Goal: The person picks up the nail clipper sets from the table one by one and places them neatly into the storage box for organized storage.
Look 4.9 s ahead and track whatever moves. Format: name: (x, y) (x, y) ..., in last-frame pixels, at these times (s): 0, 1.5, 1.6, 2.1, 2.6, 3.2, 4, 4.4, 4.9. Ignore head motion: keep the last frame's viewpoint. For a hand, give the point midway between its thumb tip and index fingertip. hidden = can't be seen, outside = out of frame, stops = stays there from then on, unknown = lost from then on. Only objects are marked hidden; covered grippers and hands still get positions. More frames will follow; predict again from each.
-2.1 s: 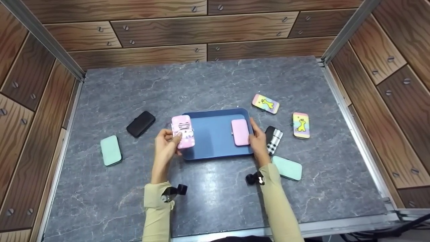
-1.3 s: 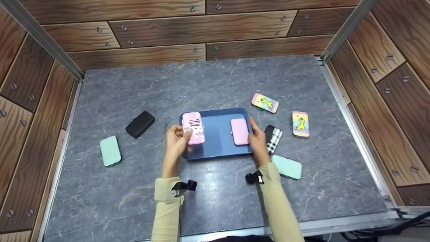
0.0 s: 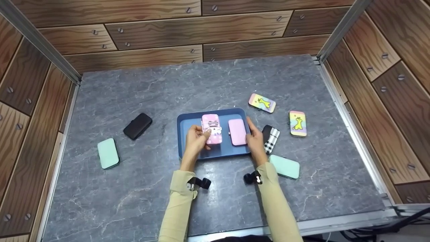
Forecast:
pink cartoon-patterned nail clipper case: (212, 128) (220, 133) stops
left hand: (214, 134) (222, 138) stops

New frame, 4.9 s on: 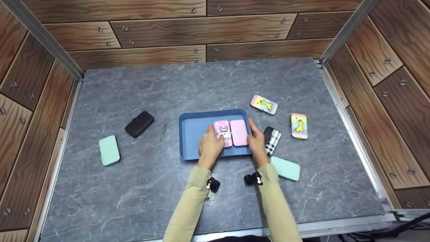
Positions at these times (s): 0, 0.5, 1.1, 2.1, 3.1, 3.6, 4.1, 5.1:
left hand: (224, 135) (224, 136) (219, 135) (201, 133) (178, 138) (164, 140) (156, 135) (144, 127)

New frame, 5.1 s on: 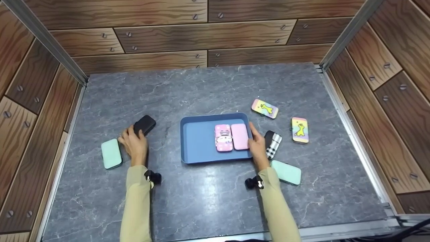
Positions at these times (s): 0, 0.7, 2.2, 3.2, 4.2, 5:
black nail clipper case: (142, 127) (142, 127) (143, 133) (154, 131) (170, 132) (191, 132)
left hand: (146, 130) (146, 131) (147, 138) (159, 137) (175, 138) (195, 138)

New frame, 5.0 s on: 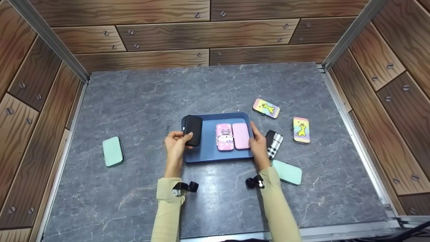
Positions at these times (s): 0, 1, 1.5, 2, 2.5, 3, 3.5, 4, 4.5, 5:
black nail clipper case: (192, 130) (206, 135) (209, 137) stops
left hand: (196, 137) (211, 141) (213, 142) (213, 144) (212, 144) (212, 144) (210, 145) (209, 146) (203, 142) (184, 142)

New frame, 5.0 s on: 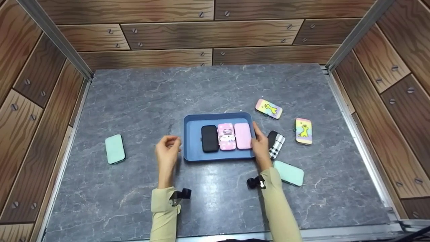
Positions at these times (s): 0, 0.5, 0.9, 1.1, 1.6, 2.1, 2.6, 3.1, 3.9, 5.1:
mint green nail clipper case: (115, 149) (115, 149) (115, 149) (115, 149) (115, 149) (115, 149) (115, 149) (115, 149) (119, 149) (125, 146)
left hand: (186, 141) (167, 143) (157, 143) (151, 143) (141, 146) (130, 146) (120, 150) (120, 150) (122, 149) (133, 148)

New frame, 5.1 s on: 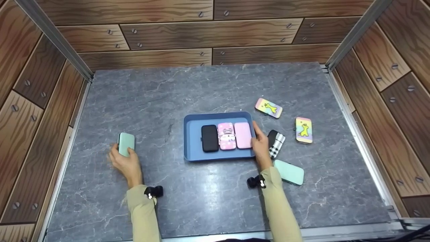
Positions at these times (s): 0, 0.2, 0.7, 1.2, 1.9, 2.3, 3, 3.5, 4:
mint green nail clipper case: (126, 146) (125, 147) (125, 148) (129, 149) (146, 141) (159, 138) (175, 134) (183, 133) (191, 134)
left hand: (133, 148) (132, 149) (131, 152) (136, 154) (154, 148) (166, 145) (181, 142) (189, 141) (197, 141)

